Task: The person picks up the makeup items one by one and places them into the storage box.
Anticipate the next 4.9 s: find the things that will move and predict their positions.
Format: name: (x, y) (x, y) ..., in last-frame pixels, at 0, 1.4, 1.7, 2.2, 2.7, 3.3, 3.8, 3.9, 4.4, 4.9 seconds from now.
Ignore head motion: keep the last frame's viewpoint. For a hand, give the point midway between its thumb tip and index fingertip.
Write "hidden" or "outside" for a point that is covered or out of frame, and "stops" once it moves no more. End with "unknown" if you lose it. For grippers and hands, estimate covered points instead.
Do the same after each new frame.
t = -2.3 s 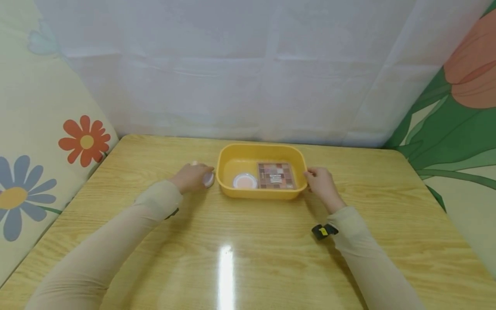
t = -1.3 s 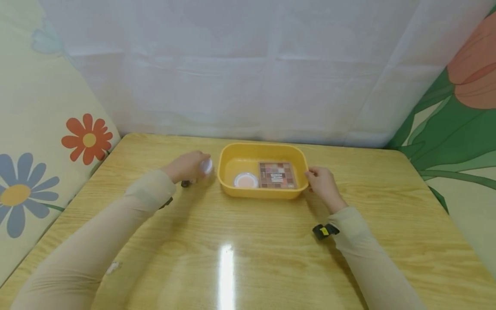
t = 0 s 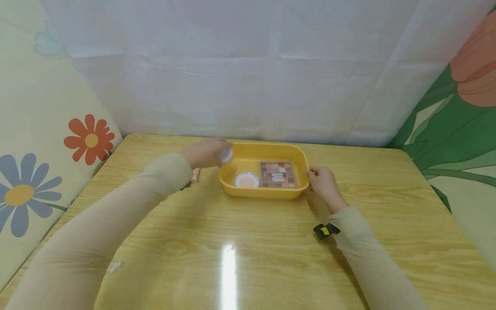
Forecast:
small white round jar: (225, 155) (242, 156) (246, 156) (250, 159) (251, 162) stops
left hand: (228, 156) (246, 156) (251, 156) (256, 160) (254, 163) (256, 164) (257, 164) (256, 164) (257, 161) (249, 160)

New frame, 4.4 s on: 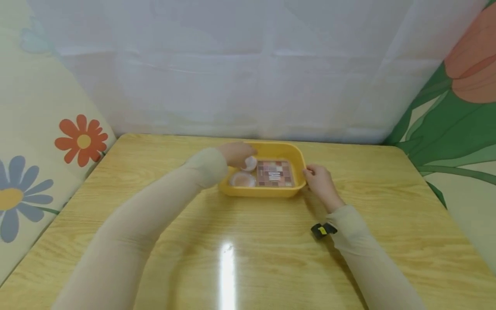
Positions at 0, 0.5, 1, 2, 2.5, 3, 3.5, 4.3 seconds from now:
left hand: (253, 160) (244, 159) (235, 159) (213, 159) (203, 163) (194, 171) (187, 173) (182, 175)

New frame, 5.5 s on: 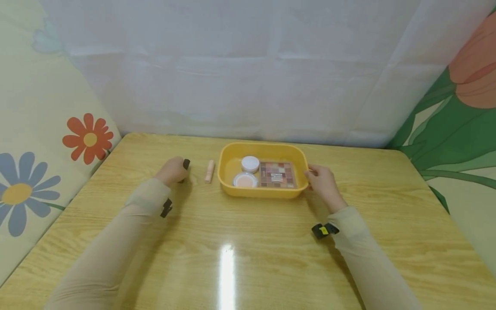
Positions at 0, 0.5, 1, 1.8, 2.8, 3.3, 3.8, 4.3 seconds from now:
black lipstick tube: (184, 169) (185, 167) (189, 166) (200, 163) (213, 160) (220, 160) (227, 159) (231, 161)
left hand: (186, 173) (187, 172) (192, 169) (203, 166) (217, 162) (223, 162) (230, 163) (236, 162)

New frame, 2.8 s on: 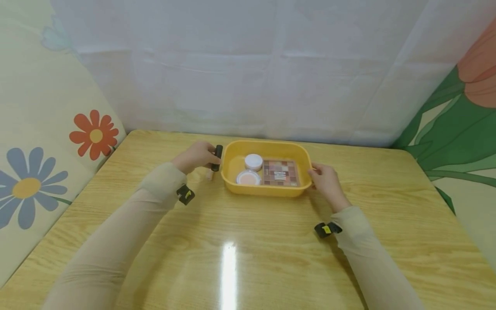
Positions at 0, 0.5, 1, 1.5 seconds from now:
black lipstick tube: (217, 158) (223, 158) (231, 156) (235, 159)
left hand: (220, 159) (227, 160) (234, 161) (239, 159)

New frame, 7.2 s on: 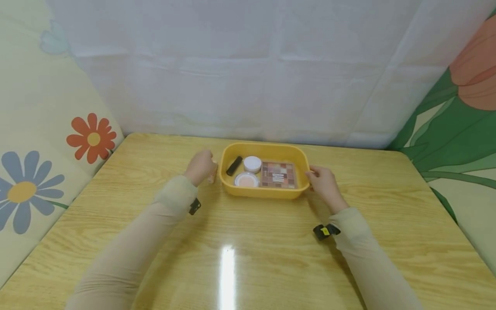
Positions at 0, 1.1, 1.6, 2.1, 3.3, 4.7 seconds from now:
peach concealer tube: (213, 173) (214, 170) (213, 169) (211, 167) (213, 157) (236, 152)
left hand: (212, 163) (214, 173) (212, 175) (214, 170) (210, 164) (236, 155)

